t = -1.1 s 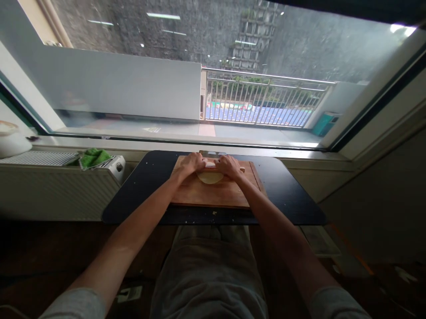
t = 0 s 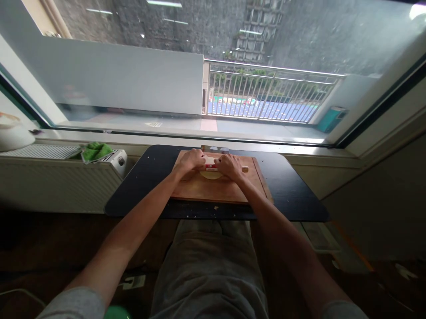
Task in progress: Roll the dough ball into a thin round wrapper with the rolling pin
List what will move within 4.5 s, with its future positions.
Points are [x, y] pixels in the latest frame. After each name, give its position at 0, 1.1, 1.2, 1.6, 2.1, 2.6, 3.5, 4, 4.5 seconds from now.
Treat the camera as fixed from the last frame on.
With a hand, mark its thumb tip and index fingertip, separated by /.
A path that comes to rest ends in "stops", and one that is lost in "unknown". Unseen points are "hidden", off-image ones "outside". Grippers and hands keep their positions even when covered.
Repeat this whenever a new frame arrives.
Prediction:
wooden rolling pin with red label: [211, 167] [212, 170] [212, 170] [211, 179] [210, 172] [210, 171] [211, 168] [210, 174] [210, 173]
left hand: [206, 157]/[202, 160] [206, 158]/[202, 163] [206, 161]/[202, 165] [202, 170]/[199, 176] [204, 160]/[199, 165] [205, 162]/[200, 167] [206, 157]/[200, 161] [204, 167]/[198, 171] [204, 163]/[199, 168]
right hand: [218, 159]/[220, 164] [216, 160]/[219, 165] [216, 162]/[220, 167] [217, 170]/[219, 175] [216, 162]/[218, 167] [216, 162]/[219, 167] [216, 158]/[218, 163] [215, 166]/[218, 170] [216, 163]/[218, 167]

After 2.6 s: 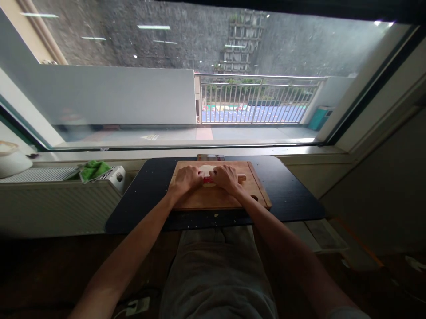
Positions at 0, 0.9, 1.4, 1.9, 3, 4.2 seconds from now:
right hand: [212, 170]/[216, 174] [213, 166]/[215, 171] [212, 174]/[215, 177] [212, 171]/[215, 174] [221, 173]/[224, 176] [221, 169]/[224, 174]

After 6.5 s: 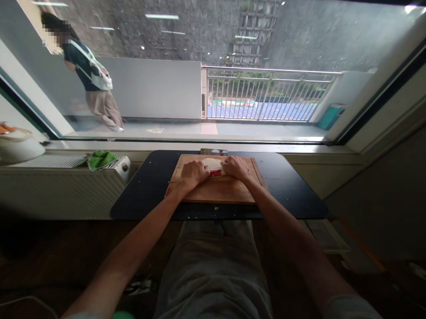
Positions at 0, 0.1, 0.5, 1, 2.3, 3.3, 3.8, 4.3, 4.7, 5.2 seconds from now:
left hand: [207, 166]/[201, 169] [207, 165]/[201, 167] [202, 162]/[200, 165] [207, 160]/[204, 157] [208, 167]/[206, 168] [207, 170]/[202, 172] [206, 172]/[200, 175] [207, 168]/[201, 169] [207, 173]/[201, 176] [208, 166]/[202, 169]
right hand: [224, 162]/[226, 167] [224, 161]/[226, 165] [221, 169]/[222, 170] [229, 171]/[225, 167] [223, 175]/[220, 174] [227, 166]/[230, 173] [226, 168]/[230, 174] [225, 164]/[229, 171] [227, 169]/[230, 174] [225, 161]/[228, 168]

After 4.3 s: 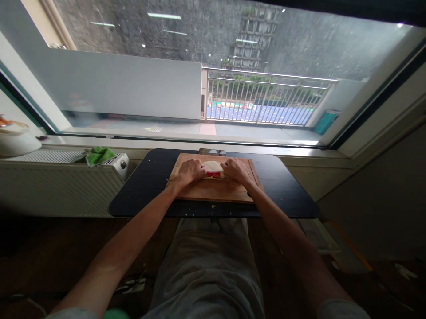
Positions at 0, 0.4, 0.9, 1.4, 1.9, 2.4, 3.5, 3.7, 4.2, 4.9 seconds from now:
left hand: [205, 167]/[199, 168] [205, 172]/[199, 175] [206, 166]/[200, 168] [205, 170]/[199, 173] [205, 169]/[199, 171] [205, 160]/[198, 163] [210, 181]/[212, 179] [210, 180]/[209, 181] [191, 174]/[188, 177] [199, 163]/[195, 169]
right hand: [222, 164]/[226, 171] [224, 169]/[227, 174] [222, 161]/[225, 168] [223, 168]/[226, 173] [222, 166]/[225, 171] [221, 157]/[224, 161] [219, 171]/[222, 171] [219, 169]/[221, 170] [217, 172]/[218, 173] [218, 162]/[220, 169]

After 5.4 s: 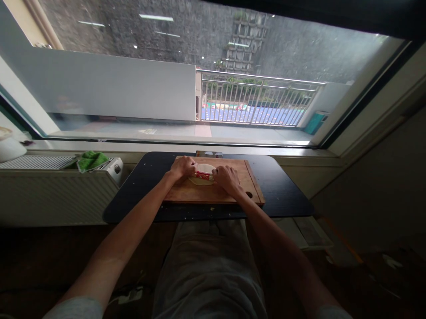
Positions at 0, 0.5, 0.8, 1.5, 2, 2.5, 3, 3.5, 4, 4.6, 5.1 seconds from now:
left hand: [197, 165]/[193, 171] [194, 171]/[190, 177] [194, 166]/[191, 172] [191, 172]/[189, 176] [193, 166]/[190, 170] [192, 173]/[189, 178] [191, 168]/[188, 172] stops

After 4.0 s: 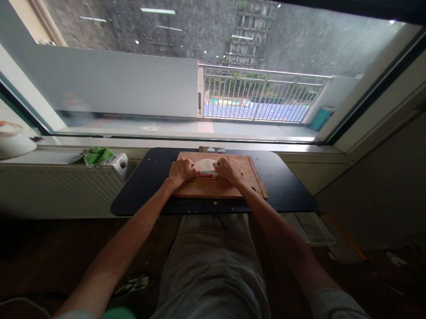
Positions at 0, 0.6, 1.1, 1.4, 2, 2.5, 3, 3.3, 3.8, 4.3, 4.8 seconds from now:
wooden rolling pin with red label: [206, 175] [205, 175] [205, 174] [205, 171] [206, 179] [207, 175] [206, 182] [206, 185] [207, 178] [207, 168] [211, 169]
left hand: [195, 165]/[192, 169] [195, 165]/[192, 170] [194, 164]/[191, 169] [195, 162]/[192, 167] [193, 168]/[191, 173] [194, 165]/[191, 170] [194, 172]/[191, 178] [193, 176]/[190, 183] [194, 165]/[191, 171] [197, 154]/[194, 158] [187, 151]/[188, 156]
right hand: [216, 163]/[219, 168] [215, 167]/[218, 172] [215, 165]/[218, 170] [215, 162]/[219, 168] [216, 170]/[218, 175] [215, 166]/[218, 172] [216, 173]/[219, 178] [216, 177]/[218, 182] [215, 165]/[218, 171] [216, 155]/[218, 161] [215, 172]/[216, 169]

